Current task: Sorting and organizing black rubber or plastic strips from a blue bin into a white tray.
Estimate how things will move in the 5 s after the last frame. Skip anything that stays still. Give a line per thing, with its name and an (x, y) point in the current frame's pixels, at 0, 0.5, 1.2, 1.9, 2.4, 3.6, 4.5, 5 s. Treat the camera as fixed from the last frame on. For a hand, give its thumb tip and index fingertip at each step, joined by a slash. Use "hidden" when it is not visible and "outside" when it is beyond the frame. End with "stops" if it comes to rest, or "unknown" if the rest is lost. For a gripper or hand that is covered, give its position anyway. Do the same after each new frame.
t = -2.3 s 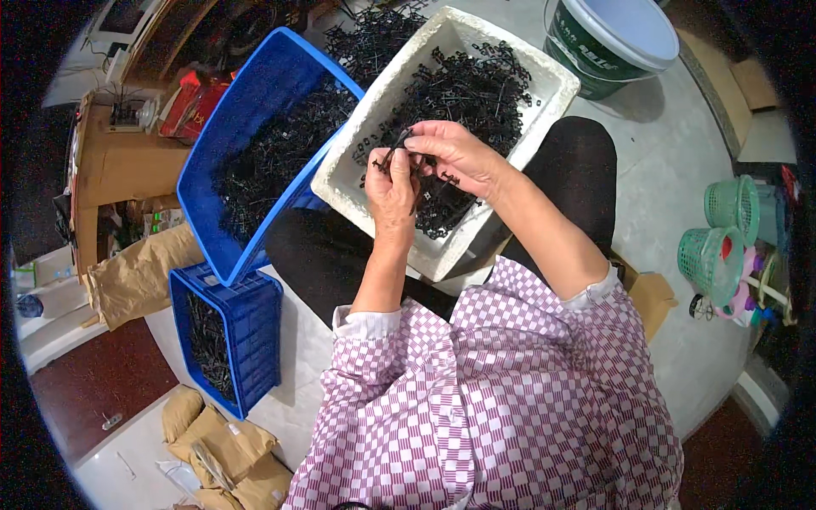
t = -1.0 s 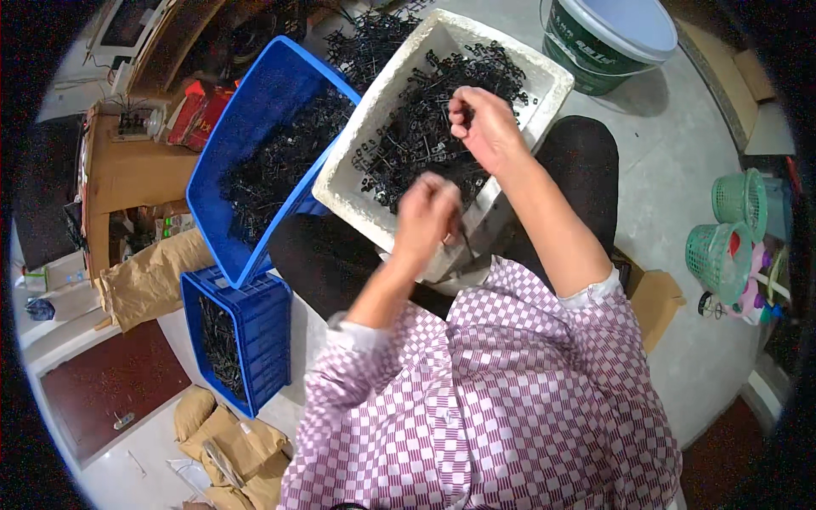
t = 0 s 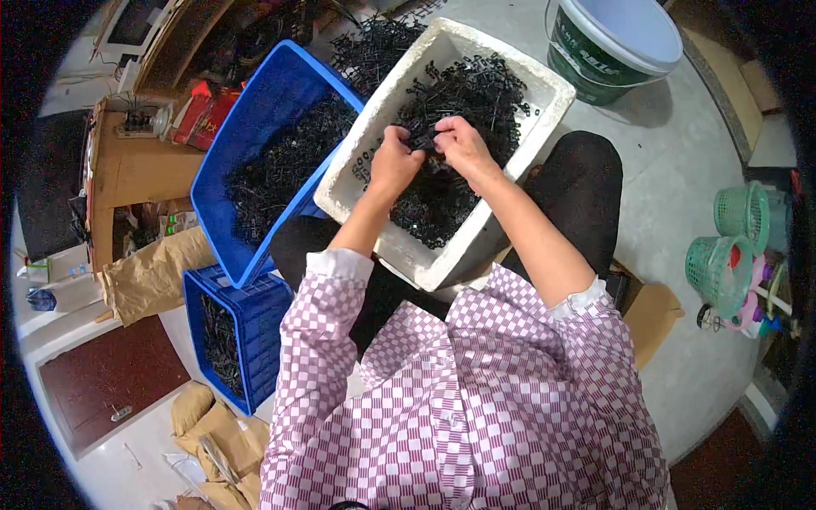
bunch of black plastic sprues with clips: (422, 138) (397, 169) (380, 184) (355, 174) (418, 164) (385, 163) (404, 173) (421, 168)
left hand: (419, 150)/(401, 137) (381, 172)/(378, 159) (388, 181)/(386, 182) (345, 174)/(350, 154) (391, 168)/(419, 156) (358, 153)/(395, 164) (399, 164)/(421, 179) (420, 166)/(435, 186)
right hand: (438, 137)/(435, 130) (442, 134)/(446, 126) (415, 163)/(406, 145) (438, 153)/(434, 134) (439, 125)/(436, 133) (406, 154)/(407, 154) (408, 133)/(408, 145) (437, 117)/(432, 126)

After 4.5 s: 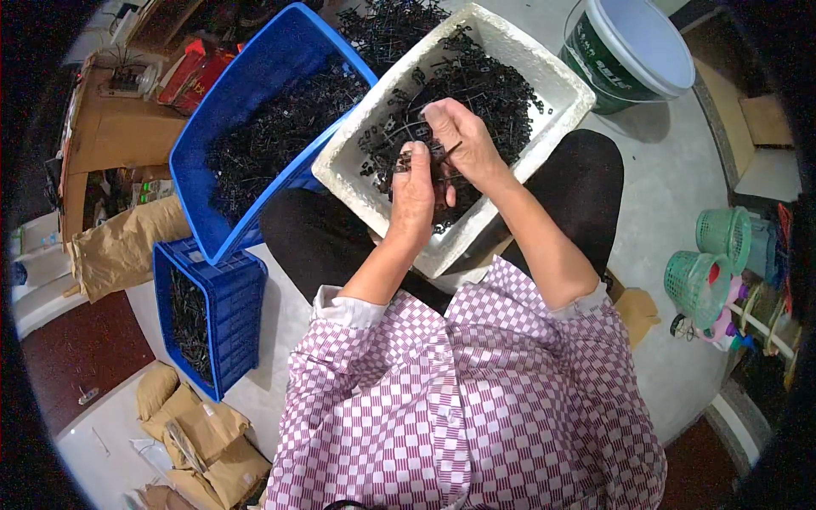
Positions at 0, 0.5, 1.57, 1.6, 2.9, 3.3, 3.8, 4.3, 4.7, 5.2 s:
bunch of black plastic sprues with clips: (421, 150) (438, 148) (426, 155) (423, 152) (409, 151) (387, 148) (379, 153) (379, 152) (375, 148) (365, 156)
left hand: (419, 140)/(437, 159) (441, 144)/(452, 168) (432, 156)/(437, 175) (426, 153)/(434, 173) (401, 137)/(416, 158) (379, 135)/(402, 157) (352, 135)/(388, 148) (359, 133)/(391, 150) (354, 130)/(392, 149) (320, 140)/(352, 141)
right hand: (433, 108)/(426, 122) (459, 99)/(452, 106) (449, 108)/(452, 112) (450, 107)/(452, 113) (428, 140)/(428, 137) (419, 155)/(415, 162) (420, 141)/(414, 140) (428, 127)/(428, 132) (410, 157)/(407, 162) (419, 149)/(413, 149)

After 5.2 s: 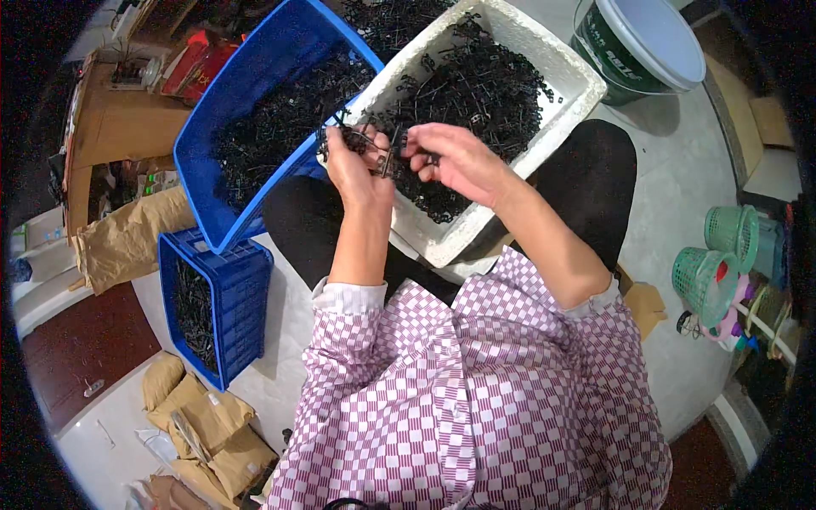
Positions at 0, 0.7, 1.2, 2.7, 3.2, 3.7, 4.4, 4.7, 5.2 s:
bunch of black plastic sprues with clips: (370, 143) (400, 129) (390, 131) (401, 148) (408, 144) (380, 144) (396, 131) (411, 136) (371, 138)
left hand: (324, 127)/(356, 128) (377, 118)/(402, 134) (348, 125)/(363, 120) (378, 122)/(400, 127) (378, 119)/(400, 130) (354, 128)/(372, 133) (400, 123)/(414, 142) (426, 139)/(433, 158) (335, 109)/(348, 118)
right hand: (426, 136)/(419, 136) (436, 127)/(426, 116) (476, 84)/(470, 84) (424, 117)/(424, 124) (436, 108)/(431, 121) (402, 143)/(402, 140) (421, 136)/(422, 134) (433, 114)/(433, 119) (415, 132)/(406, 143)

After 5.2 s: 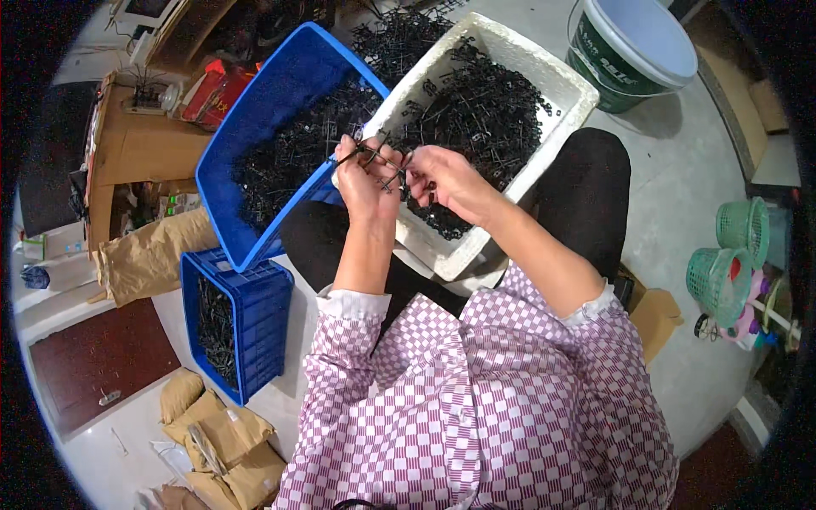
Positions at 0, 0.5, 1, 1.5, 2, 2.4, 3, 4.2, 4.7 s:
bunch of black plastic sprues with clips: (380, 161) (394, 152) (403, 159) (423, 163) (425, 175) (426, 178) (435, 201) (412, 174) (415, 170)
left hand: (346, 135)/(359, 143) (381, 140)/(389, 148) (388, 147)/(404, 153) (415, 149)/(419, 163) (427, 159)/(432, 175) (434, 168)/(436, 185) (442, 174)/(441, 189) (397, 154)/(411, 167) (398, 157)/(409, 170)
right hand: (421, 154)/(412, 164) (436, 156)/(440, 160) (425, 146)/(418, 159) (445, 123)/(443, 129) (436, 123)/(432, 133) (469, 102)/(461, 110) (458, 124)/(462, 123) (422, 173)/(421, 173) (429, 151)/(428, 154)

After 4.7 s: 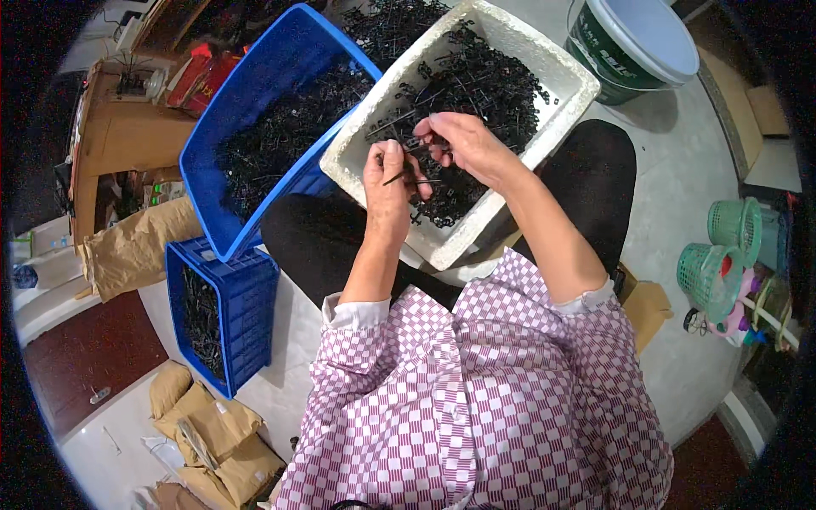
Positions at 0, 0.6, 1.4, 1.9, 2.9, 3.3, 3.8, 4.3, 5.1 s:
bunch of black plastic sprues with clips: hidden hidden hidden hidden (408, 90) (387, 95) (423, 131) (428, 139) (439, 152)
left hand: (390, 142)/(401, 155) (434, 154)/(429, 160) (432, 51)/(423, 55) (398, 141)/(390, 134) (409, 106)/(402, 100) (382, 117)/(374, 121) (416, 120)/(425, 115) (424, 144)/(433, 136) (420, 133)/(435, 143)
right hand: (423, 136)/(421, 139) (464, 99)/(460, 100) (423, 200)/(421, 186) (440, 154)/(439, 136) (446, 144)/(444, 120) (446, 95)/(422, 114) (442, 99)/(434, 105) (445, 114)/(445, 125) (444, 111)/(441, 119)

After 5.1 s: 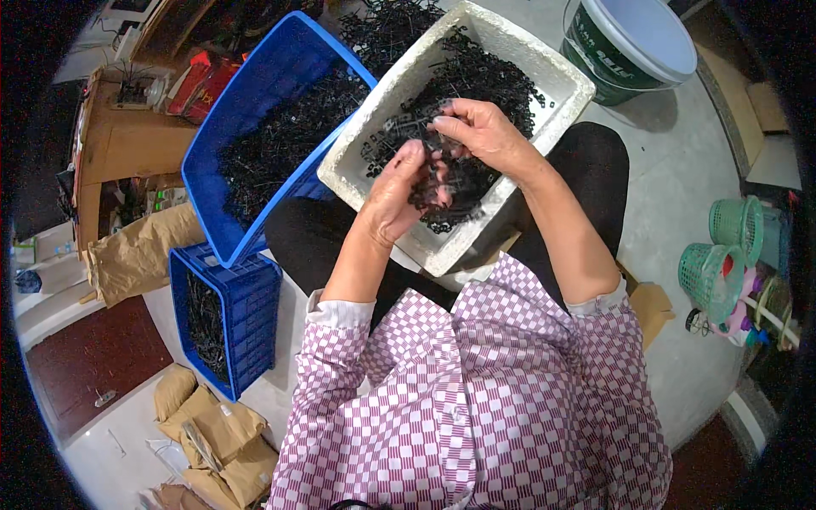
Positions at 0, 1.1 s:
bunch of black plastic sprues with clips: (433, 159) (399, 129)
left hand: (414, 141)/(430, 151) (380, 116)/(401, 120)

